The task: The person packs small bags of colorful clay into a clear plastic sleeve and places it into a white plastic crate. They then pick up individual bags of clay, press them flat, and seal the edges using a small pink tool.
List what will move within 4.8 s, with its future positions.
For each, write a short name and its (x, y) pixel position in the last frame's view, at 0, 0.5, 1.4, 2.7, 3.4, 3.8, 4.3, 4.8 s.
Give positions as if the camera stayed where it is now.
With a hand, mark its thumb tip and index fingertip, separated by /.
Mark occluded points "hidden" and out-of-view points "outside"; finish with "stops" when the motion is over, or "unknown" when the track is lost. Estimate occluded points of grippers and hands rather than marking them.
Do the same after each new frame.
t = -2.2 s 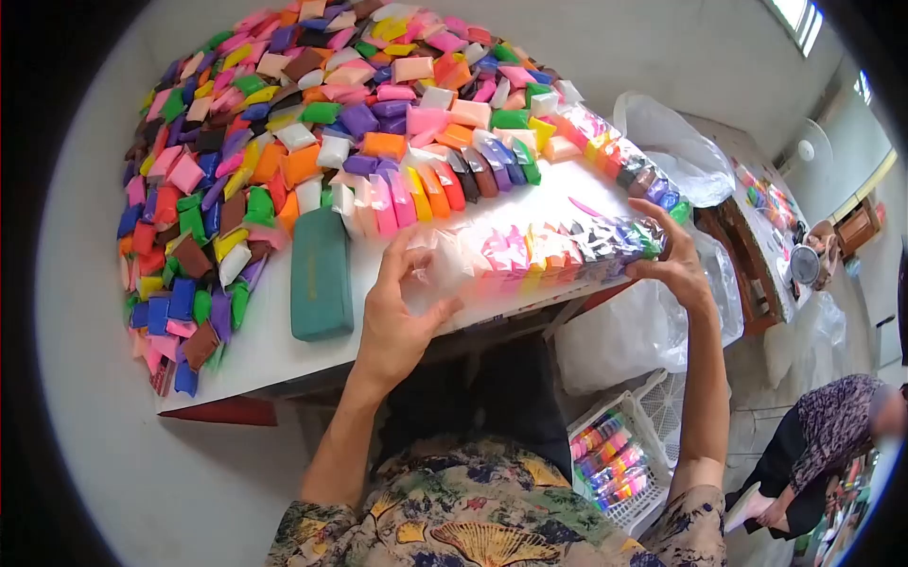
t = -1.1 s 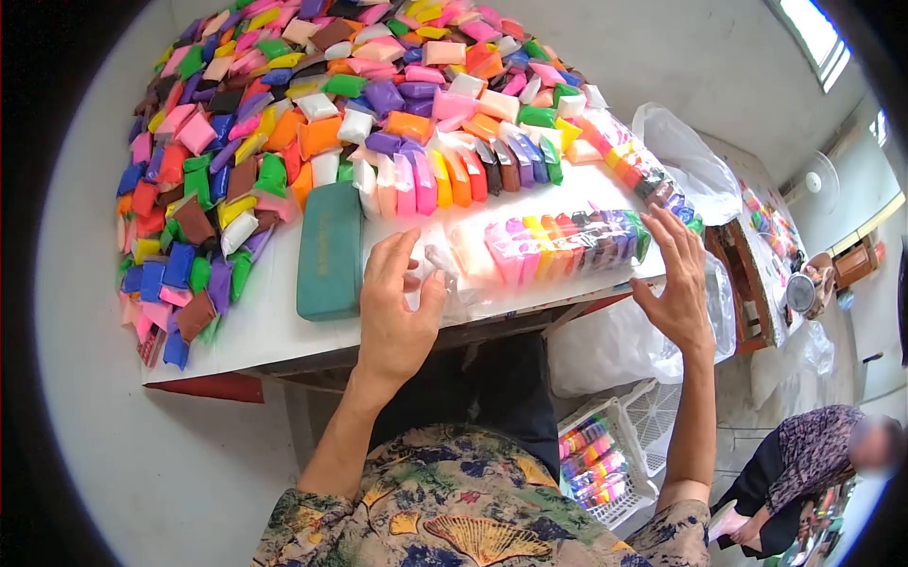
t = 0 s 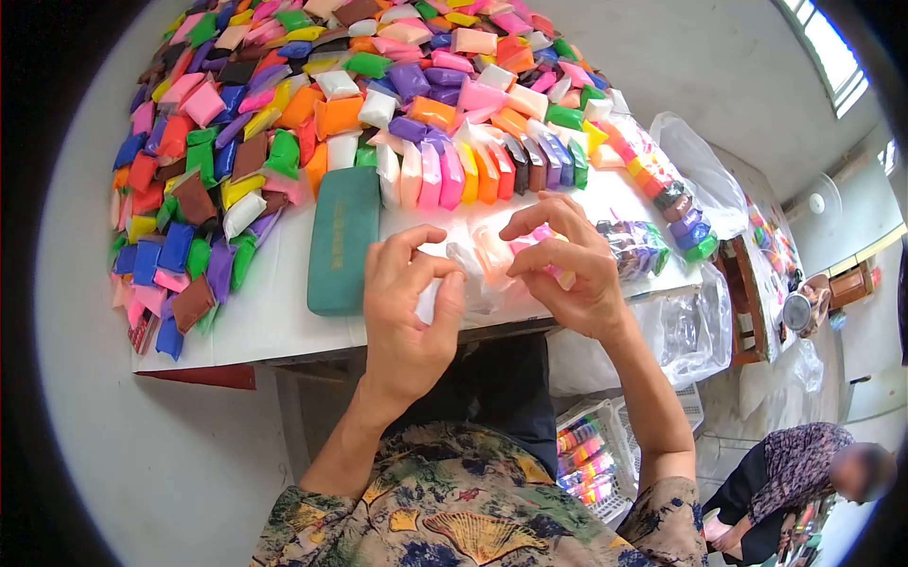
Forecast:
clear plastic sleeve of colorful clay bags: (553, 255) (550, 253) (574, 253) (569, 254) (571, 253) (564, 258) stops
left hand: (450, 275)/(452, 272) (511, 291)/(462, 278) (492, 268)/(469, 251) (487, 268)/(455, 233) (474, 271)/(458, 235) (478, 276)/(465, 253) (480, 278)/(478, 248) (486, 278)/(479, 251)
right hand: (529, 276)/(520, 271) (545, 277)/(533, 267) (577, 228)/(579, 207) (564, 230)/(565, 228) (563, 231)/(564, 230) (561, 233)/(560, 226) (560, 232)/(564, 238) (564, 240)/(559, 219)

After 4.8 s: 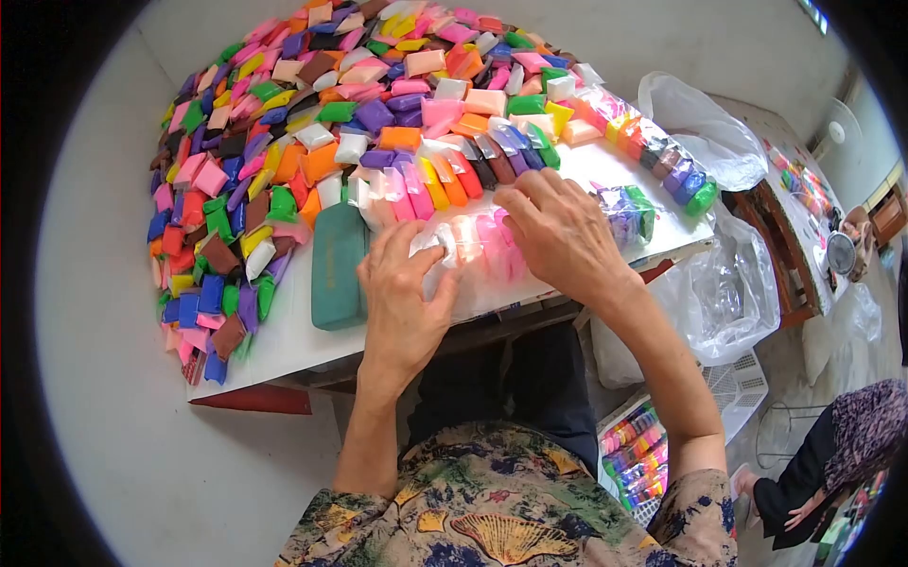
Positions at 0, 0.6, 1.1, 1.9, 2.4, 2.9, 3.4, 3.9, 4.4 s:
clear plastic sleeve of colorful clay bags: (519, 242) (535, 239) (548, 233) (574, 230) (586, 230) (587, 229) (576, 223) (568, 223) (560, 229)
left hand: (447, 273)/(439, 251) (434, 270)/(441, 247) (438, 266)/(439, 233) (434, 249)/(435, 231) (451, 249)/(448, 226) (439, 247)/(439, 222) (430, 237)/(431, 217) (396, 233)/(403, 222) (435, 249)/(447, 226)
right hand: (517, 222)/(506, 203) (499, 262)/(477, 227) (489, 267)/(469, 228) (473, 274)/(459, 249) (465, 272)/(465, 257) (447, 263)/(455, 250) (451, 240)/(463, 230) (440, 246)/(464, 232) (447, 234)/(471, 220)

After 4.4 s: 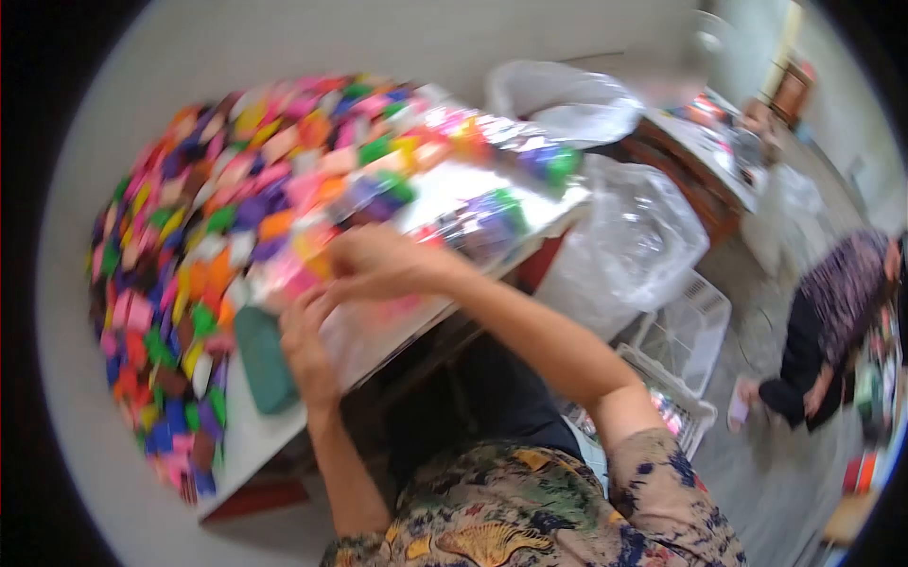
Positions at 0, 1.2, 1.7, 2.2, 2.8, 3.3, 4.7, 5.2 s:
clear plastic sleeve of colorful clay bags: (426, 255) (420, 267) (420, 268) (396, 276) (413, 269) (417, 265) (415, 254) (415, 256)
left hand: (323, 316)/(329, 292) (313, 318)/(329, 318) (309, 325)/(304, 320) (362, 316)/(345, 277) (362, 340)/(332, 291) (363, 341)/(334, 282) (338, 332)/(324, 328) (337, 330)/(331, 330)
right hand: (328, 300)/(348, 279) (342, 295)/(351, 280) (356, 279)/(347, 276) (383, 260)/(366, 256) (482, 258)/(463, 210) (498, 244)/(488, 190) (501, 236)/(508, 168) (504, 237)/(510, 171)

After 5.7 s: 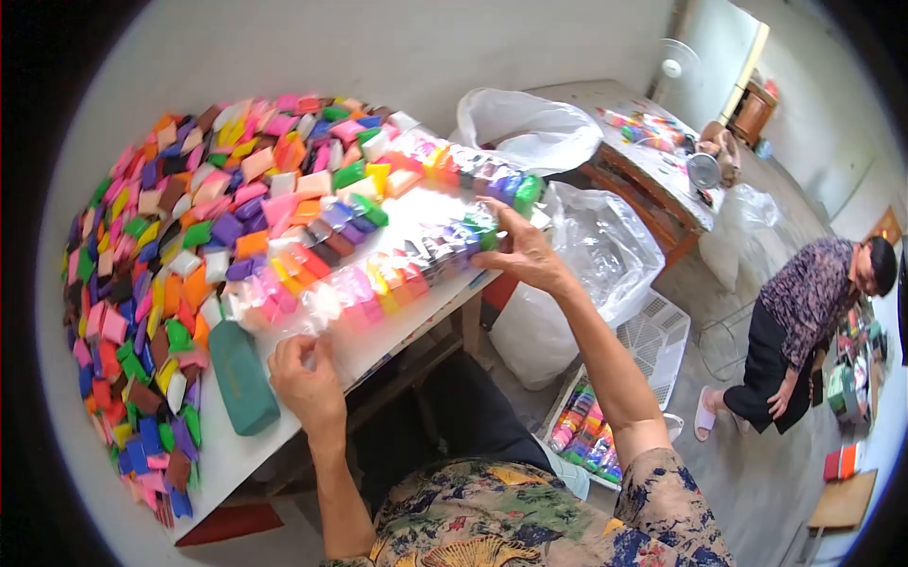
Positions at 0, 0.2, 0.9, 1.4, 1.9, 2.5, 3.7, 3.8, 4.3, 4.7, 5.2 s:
clear plastic sleeve of colorful clay bags: (400, 275) (400, 275) (411, 272) (410, 277) (390, 285) (377, 292) (386, 280) (381, 279) (374, 298) (380, 299) (371, 303)
left hand: (323, 339)/(314, 346) (314, 348)/(295, 341) (397, 287)/(355, 246) (378, 309)/(357, 253) (371, 322)/(344, 261) (375, 330)/(335, 268) (356, 318)/(336, 263) (352, 317)/(330, 268) (385, 332)/(358, 291) (352, 342)/(333, 312) (323, 359)/(303, 327)
right hand: (473, 265)/(481, 197) (478, 264)/(484, 197) (398, 288)/(399, 247) (432, 288)/(430, 243) (426, 284)/(416, 233) (376, 325)/(353, 266) (436, 275)/(414, 225) (431, 284)/(412, 232) (392, 324)/(383, 277) (453, 278)/(441, 257) (434, 277)/(431, 238)

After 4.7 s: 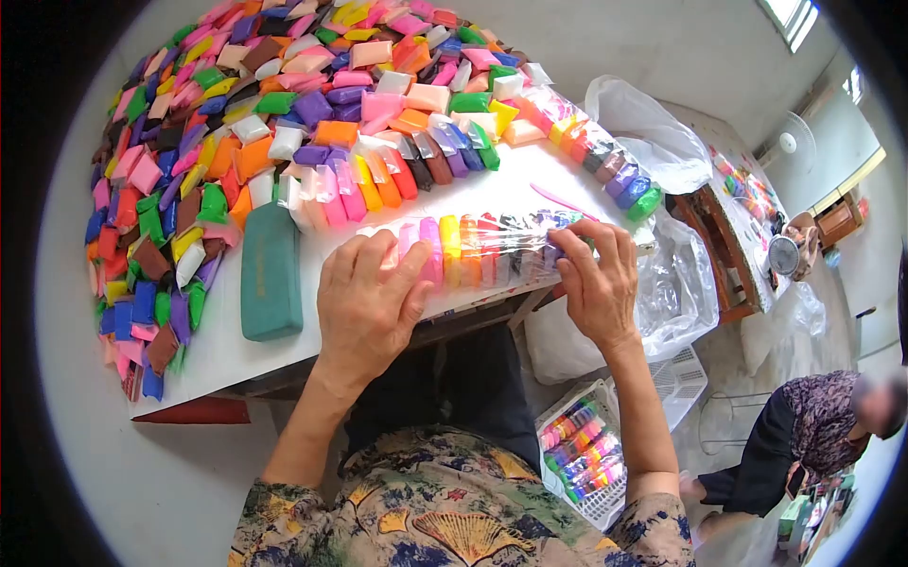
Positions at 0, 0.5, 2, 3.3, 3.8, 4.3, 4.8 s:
clear plastic sleeve of colorful clay bags: (475, 249) (476, 252) (479, 250) (574, 359) (579, 490) (613, 487) (608, 477)
left hand: (424, 285)/(416, 244) (391, 297)/(380, 250) (400, 280)/(404, 246) (415, 300)/(430, 266) (444, 274)/(436, 260) (443, 271)/(426, 249) (442, 270)/(426, 248)
right hand: (558, 259)/(557, 233) (554, 254)/(568, 211) (560, 261)/(561, 236) (629, 414)/(648, 368) (578, 498)/(582, 495) (608, 489)/(615, 495) (563, 506)/(570, 510)

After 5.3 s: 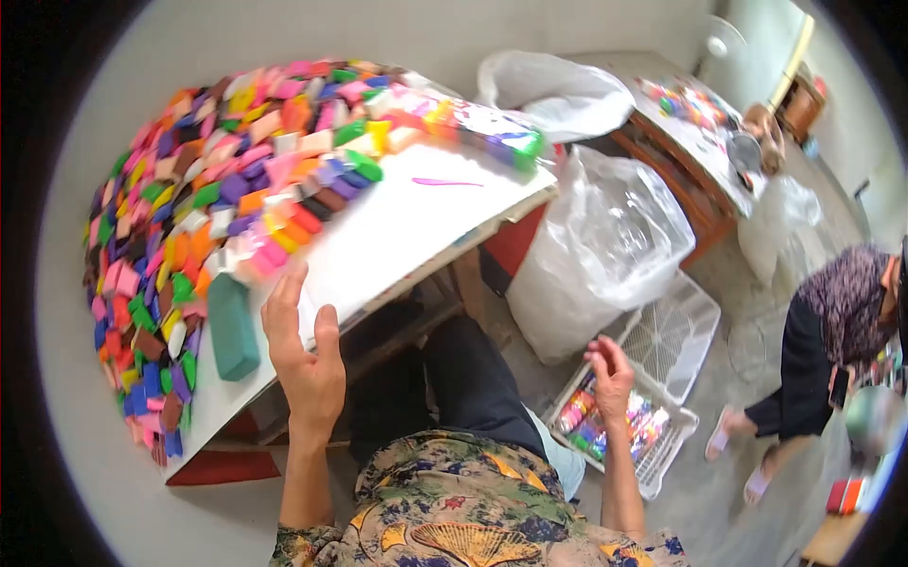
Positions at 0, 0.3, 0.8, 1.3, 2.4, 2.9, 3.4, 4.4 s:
small pink plastic tool: (447, 181) (447, 181) (447, 181) (447, 181) (447, 181) (447, 181) (438, 182) (427, 169)
right hand: (594, 355)/(598, 337) (836, 516)/(899, 219) unknown

